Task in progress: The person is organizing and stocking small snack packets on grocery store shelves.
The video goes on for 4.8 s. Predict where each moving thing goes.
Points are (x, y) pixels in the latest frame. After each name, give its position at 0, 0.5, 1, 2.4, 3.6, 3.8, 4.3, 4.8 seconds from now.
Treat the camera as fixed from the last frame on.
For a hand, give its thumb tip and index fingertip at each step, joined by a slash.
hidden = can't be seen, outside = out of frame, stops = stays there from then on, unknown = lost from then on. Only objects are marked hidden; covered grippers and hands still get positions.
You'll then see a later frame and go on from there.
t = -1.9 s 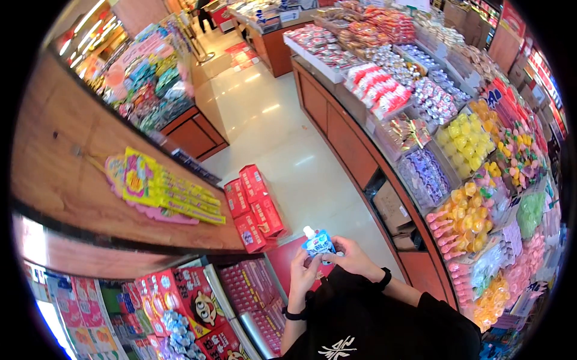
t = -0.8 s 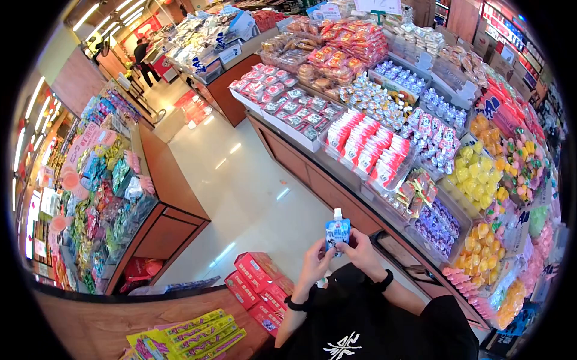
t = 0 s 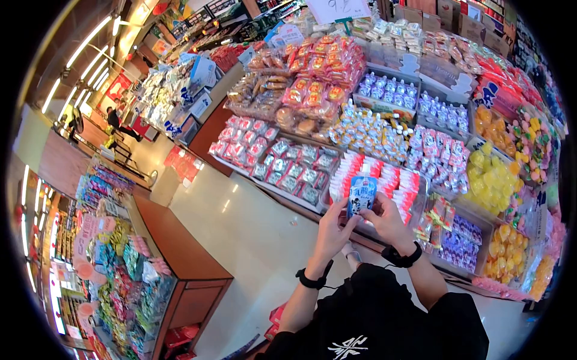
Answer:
blue spouted jelly pouch: (362, 194) (366, 66) (369, 76) (368, 80) hidden hidden hidden hidden
left hand: (357, 215)/(348, 198) (362, 77)/(357, 64) (372, 90)/(364, 78) (373, 95)/(364, 80) (386, 341)/(385, 339) (399, 359)/(395, 357) outside outside
right hand: (362, 209)/(363, 197) (364, 74)/(368, 68) (366, 81)/(373, 80) (372, 85)/(379, 79) (394, 345)/(391, 346) outside outside outside

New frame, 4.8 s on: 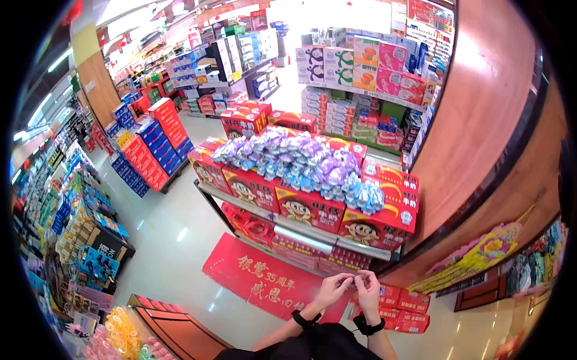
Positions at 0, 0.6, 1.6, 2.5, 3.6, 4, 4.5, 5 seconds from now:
blue spouted jelly pouch: (376, 198) (378, 195) (372, 174) (385, 275) outside outside outside outside
left hand: (350, 279)/(353, 275) (365, 229)/(365, 216) (359, 202)/(364, 197) (373, 277)/(382, 274) outside outside outside outside
right hand: (357, 275)/(359, 270) (378, 193)/(388, 189) (371, 188)/(386, 185) (373, 281)/(386, 289) outside outside outside outside

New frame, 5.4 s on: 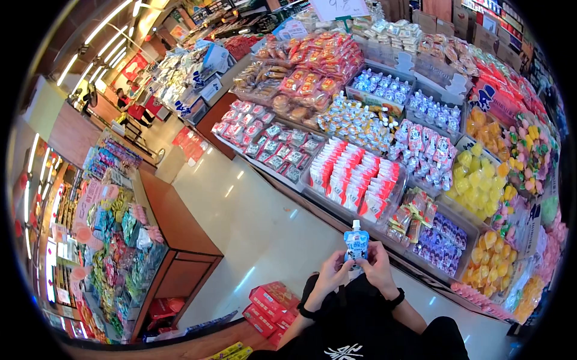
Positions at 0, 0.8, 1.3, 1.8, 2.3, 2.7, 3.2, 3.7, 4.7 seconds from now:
blue spouted jelly pouch: (356, 245) (314, 166) (333, 93) (367, 59) (374, 79) (369, 78) hidden hidden hidden
left hand: (351, 261)/(351, 252) (307, 179)/(308, 166) (324, 103)/(321, 88) (366, 66)/(359, 57) (376, 92)/(368, 80) (372, 90)/(364, 81) (323, 115)/(317, 107) (295, 279)/(292, 278) outside
right hand: (356, 259)/(363, 246) (310, 173)/(316, 167) (332, 96)/(334, 92) (366, 62)/(369, 65) (373, 83)/(382, 81) (370, 84)/(379, 76) (383, 82)/(384, 80) (337, 124)/(327, 118) outside

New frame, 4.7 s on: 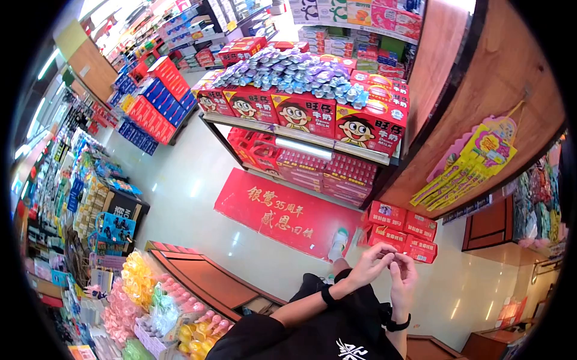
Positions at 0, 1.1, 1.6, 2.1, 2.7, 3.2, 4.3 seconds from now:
blue spouted jelly pouch: (360, 98) (360, 98) (357, 89) (366, 91) (387, 147) (418, 258) (463, 336)
left hand: (390, 253)/(394, 247) (350, 129)/(348, 120) (344, 99)/(344, 88) (343, 95)/(348, 86) (381, 134)/(387, 133) (420, 251)/(425, 250) (470, 337)/(471, 338)
right hand: (392, 260)/(395, 252) (364, 94)/(367, 92) (352, 84)/(366, 82) (362, 82)/(375, 83) (384, 131)/(389, 135) (423, 258)/(422, 260) (469, 341)/(467, 342)

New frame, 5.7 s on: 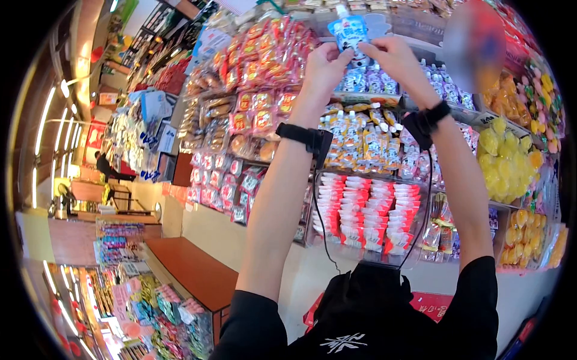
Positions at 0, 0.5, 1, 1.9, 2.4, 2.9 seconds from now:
blue spouted jelly pouch: (350, 38) (366, 75) (365, 75) hidden hidden hidden
left hand: (353, 50)/(352, 49) (370, 88)/(359, 80) (369, 97)/(361, 82) (325, 289)/(322, 285) outside outside
right hand: (360, 46)/(370, 53) (369, 78)/(376, 80) (370, 80)/(378, 75) (366, 240)/(365, 235) outside outside

